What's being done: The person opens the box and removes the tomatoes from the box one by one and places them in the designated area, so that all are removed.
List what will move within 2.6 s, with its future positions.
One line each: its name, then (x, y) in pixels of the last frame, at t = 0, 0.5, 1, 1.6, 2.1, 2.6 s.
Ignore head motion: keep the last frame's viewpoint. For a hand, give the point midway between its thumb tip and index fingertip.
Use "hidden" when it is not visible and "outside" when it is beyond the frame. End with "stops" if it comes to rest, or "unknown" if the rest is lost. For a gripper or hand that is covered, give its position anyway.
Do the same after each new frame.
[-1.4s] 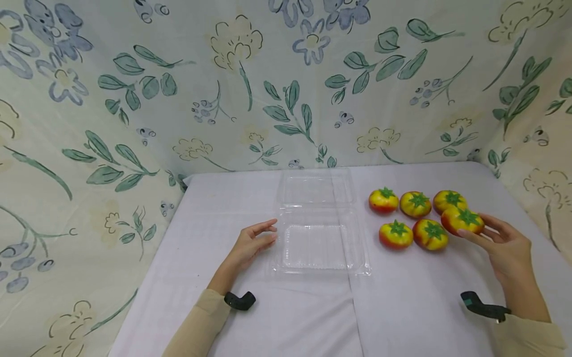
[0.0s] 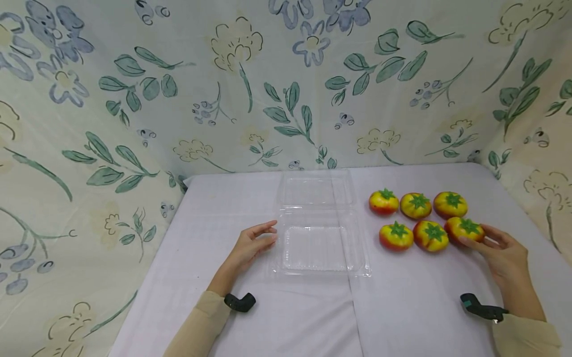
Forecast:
right hand: (476, 230) (476, 230) (477, 231) (478, 231) (482, 231) (489, 230)

